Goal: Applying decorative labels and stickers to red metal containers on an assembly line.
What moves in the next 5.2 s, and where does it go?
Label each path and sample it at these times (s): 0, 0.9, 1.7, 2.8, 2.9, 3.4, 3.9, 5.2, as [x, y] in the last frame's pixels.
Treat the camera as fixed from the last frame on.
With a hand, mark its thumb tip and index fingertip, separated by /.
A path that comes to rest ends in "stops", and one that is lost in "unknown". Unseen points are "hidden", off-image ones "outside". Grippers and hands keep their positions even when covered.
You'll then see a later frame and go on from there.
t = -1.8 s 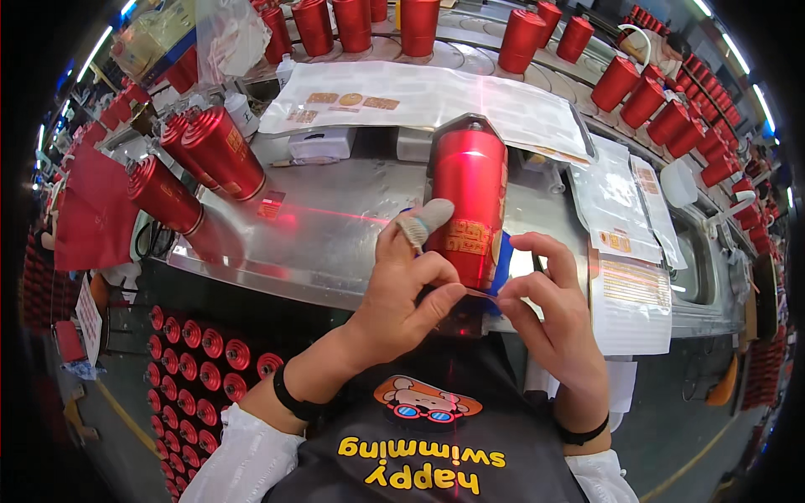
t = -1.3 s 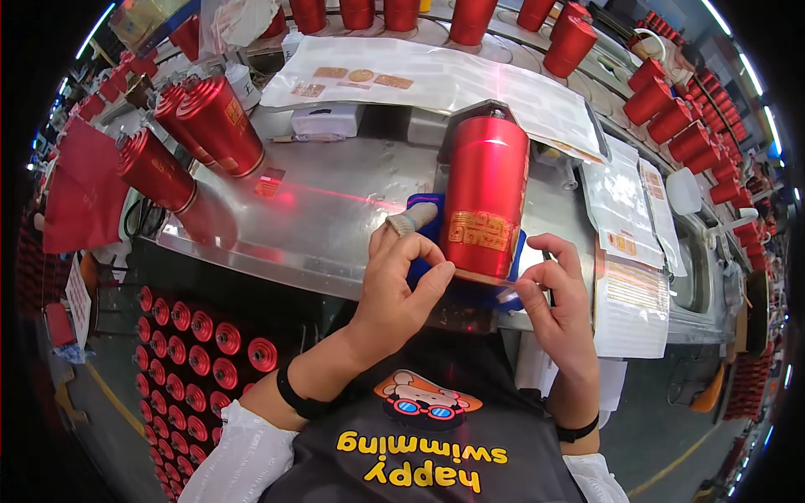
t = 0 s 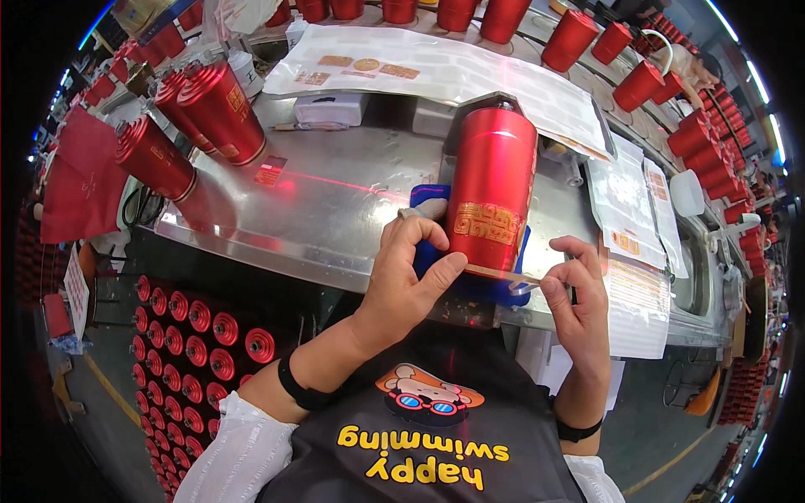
left hand: [462, 261]/[439, 248] [461, 301]/[473, 299] [474, 300]/[488, 299] [466, 300]/[477, 296] [474, 304]/[487, 303] [468, 301]/[484, 298] [460, 300]/[475, 295] [462, 300]/[482, 304]
right hand: [542, 281]/[548, 285] [541, 286]/[542, 290] [537, 296]/[545, 297] [540, 288]/[548, 292] [541, 290]/[547, 293] [540, 288]/[547, 293] [540, 288]/[547, 297] [520, 282]/[527, 288]

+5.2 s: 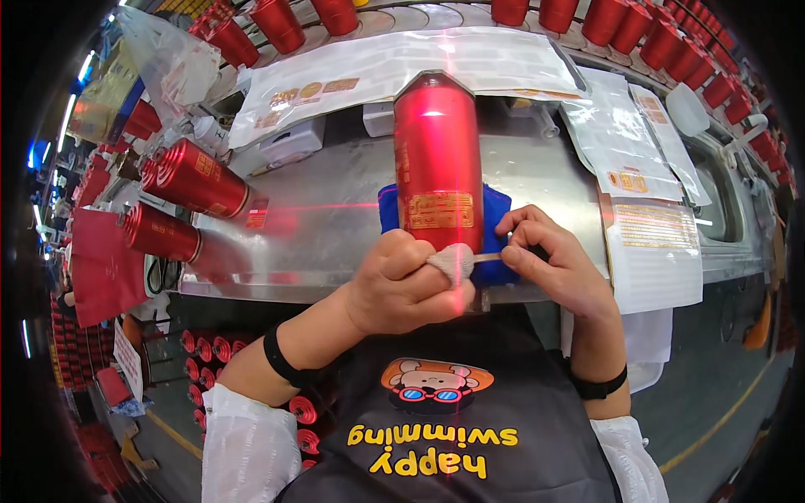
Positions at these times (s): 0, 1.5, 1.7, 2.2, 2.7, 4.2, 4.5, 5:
thin gold decal strip: [483, 258] [473, 258] [467, 258] [470, 259] [475, 258] [457, 260] [422, 261] [420, 261]
left hand: [447, 290]/[460, 292] [445, 286]/[461, 285] [443, 284]/[450, 281] [446, 285]/[454, 283] [447, 287]/[461, 286] [443, 246]/[415, 197] [449, 247]/[417, 194] [452, 251]/[421, 197]
right hand: [503, 258]/[516, 261] [487, 259]/[502, 261] [488, 258]/[502, 261] [486, 259]/[501, 263] [485, 260]/[497, 261] [503, 272]/[488, 241] [498, 270]/[481, 245] [498, 273]/[482, 244]

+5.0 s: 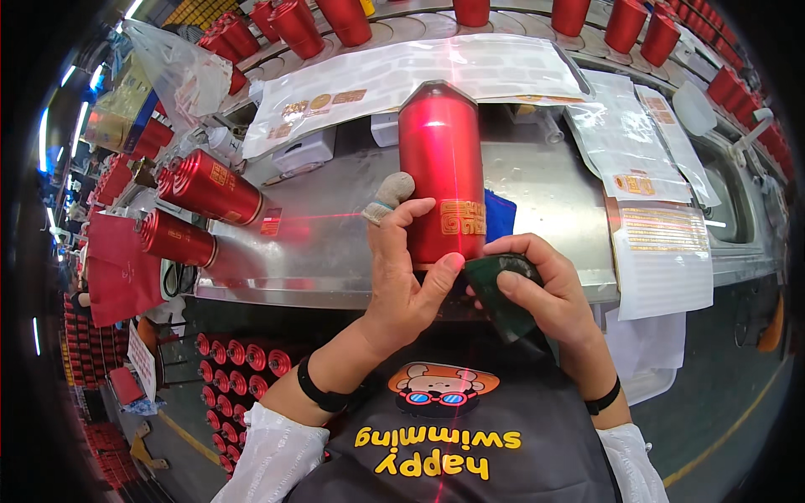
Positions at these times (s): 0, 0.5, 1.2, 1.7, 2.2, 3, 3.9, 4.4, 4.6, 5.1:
thin gold decal strip: [425, 267] [454, 267] [472, 264] hidden hidden [425, 267] hidden hidden [456, 266] [448, 268]
dark green plastic scraper: [506, 294] [507, 295] [520, 288] [506, 294] [506, 294] [505, 294] [522, 288] [544, 290] [526, 265] [513, 271]
left hand: [456, 258]/[426, 205] [439, 252]/[414, 204] [459, 254]/[422, 190] unknown
right hand: [501, 278]/[486, 250] [504, 279]/[489, 252] [518, 276]/[504, 247] [502, 278]/[486, 253] unknown

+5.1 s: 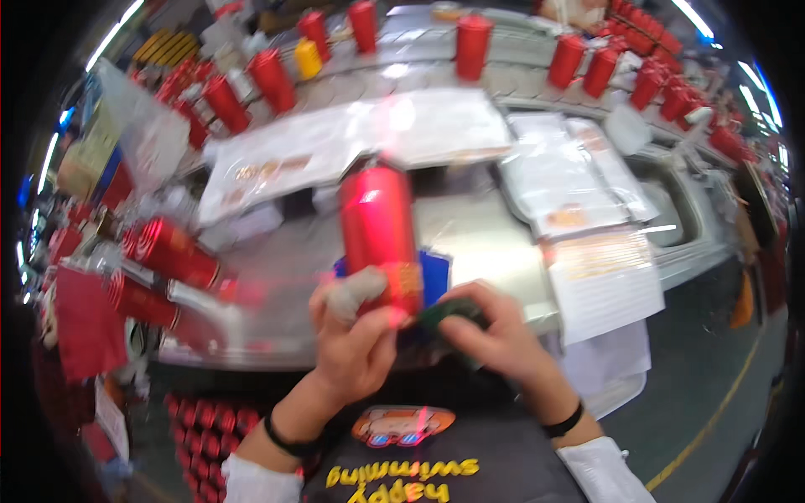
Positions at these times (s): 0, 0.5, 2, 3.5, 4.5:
thin gold decal strip: [392, 324] [387, 325] [376, 324] [380, 329] [403, 323]
dark green plastic scraper: [454, 319] [445, 321] [432, 320] [432, 329] [454, 347]
left hand: [388, 325]/[397, 317] [396, 328]/[385, 290] [388, 329]/[362, 283] [381, 335]/[357, 284] [391, 329]/[385, 271]
right hand: [446, 325]/[442, 304] [435, 330]/[432, 305] [425, 328]/[424, 305] [425, 337]/[428, 315] [446, 340]/[449, 312]

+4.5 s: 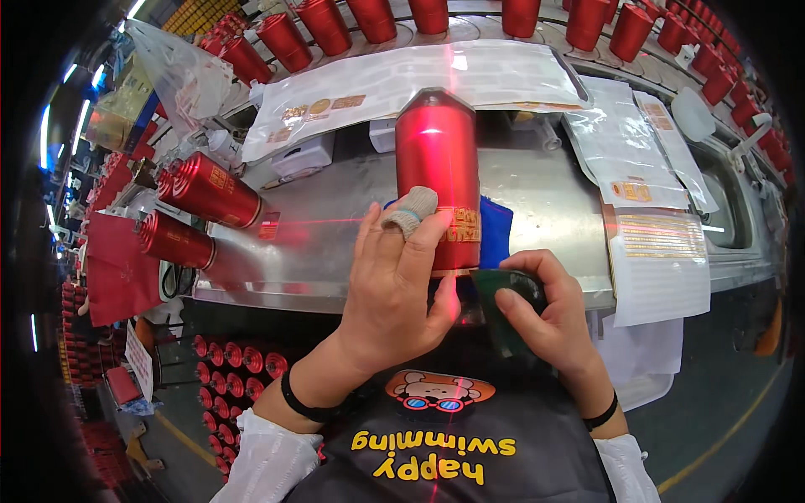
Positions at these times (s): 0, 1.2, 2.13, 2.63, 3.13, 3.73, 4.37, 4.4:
red metal bottle with gold decals: [438, 185] [440, 182] [447, 180] [464, 183] [452, 183] [441, 183] stops
thin gold decal strip: [458, 272] [457, 269] [465, 265] [480, 277] [470, 273] [459, 271] [451, 272] [450, 272]
dark green plastic scraper: [506, 306] [491, 308] [496, 303] [501, 307] [492, 302] [481, 300] stops
left hand: [443, 277]/[447, 212] [427, 269]/[441, 210] [438, 273]/[443, 227] [457, 284]/[462, 249] [447, 277]/[450, 249] [437, 282]/[439, 249] [433, 285]/[430, 234] [433, 285]/[430, 233]
right hand: [499, 296]/[505, 267] [485, 301]/[488, 274] [493, 298]/[496, 272] [495, 305]/[500, 276] [483, 304]/[489, 275] [472, 301]/[482, 272] stops

